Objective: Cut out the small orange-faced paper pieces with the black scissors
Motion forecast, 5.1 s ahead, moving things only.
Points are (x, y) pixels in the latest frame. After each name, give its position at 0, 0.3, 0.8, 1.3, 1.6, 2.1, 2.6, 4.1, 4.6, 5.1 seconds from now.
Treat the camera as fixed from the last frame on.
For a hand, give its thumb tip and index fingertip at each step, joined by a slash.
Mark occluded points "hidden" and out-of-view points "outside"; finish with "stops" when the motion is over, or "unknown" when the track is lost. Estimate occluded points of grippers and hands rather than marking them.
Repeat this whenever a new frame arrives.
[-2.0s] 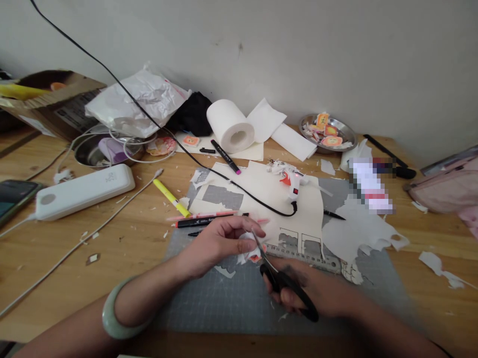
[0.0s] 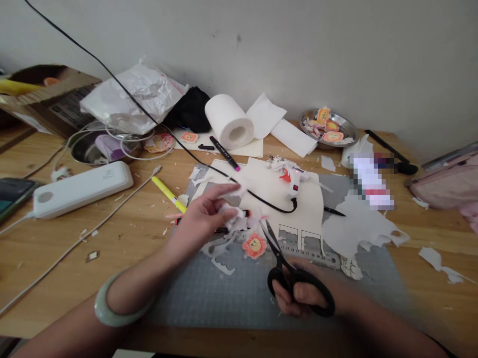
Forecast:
black scissors: (285, 268) (285, 268) (284, 265) (276, 265) (273, 263) (273, 264) (272, 261) (271, 262) (272, 263) (274, 266)
small white paper piece with pink mark: (245, 224) (245, 224) (247, 205) (254, 213) (256, 212) (255, 215) (256, 215) (255, 225) (256, 227) (255, 231)
left hand: (240, 209)/(240, 187) (220, 190)/(215, 165) (239, 206)/(234, 202) (250, 223)/(254, 209) (251, 226)/(255, 205) (250, 222)/(255, 210) (251, 225)/(255, 212) (259, 237)/(262, 220) (262, 243)/(263, 223) (266, 253)/(265, 228)
right hand: (293, 294)/(294, 303) (296, 295)/(294, 303) (295, 283)/(284, 297) (278, 279)/(268, 293) (276, 279)/(265, 291) (280, 287)/(262, 292) (278, 283)/(259, 289) (268, 279)/(273, 289) (267, 280)/(273, 289) (274, 273)/(273, 291)

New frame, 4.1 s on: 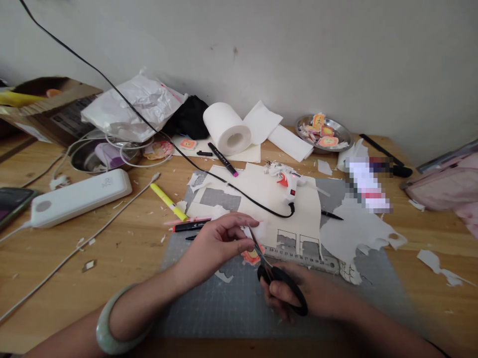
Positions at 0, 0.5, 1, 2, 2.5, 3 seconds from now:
black scissors: (269, 268) (270, 270) (272, 272) (271, 276) (271, 281) (272, 280)
small white paper piece with pink mark: (252, 231) (253, 233) (252, 238) (249, 237) (249, 241) (249, 248)
left hand: (256, 244)/(259, 226) (259, 249)/(260, 229) (264, 259)/(262, 234) (255, 248)/(253, 229) (260, 255)/(257, 247) (259, 262)/(258, 258)
right hand: (266, 286)/(272, 296) (264, 286)/(272, 297) (271, 280)/(271, 298) (275, 285)/(274, 304) (281, 292)/(276, 308) (284, 289)/(274, 312)

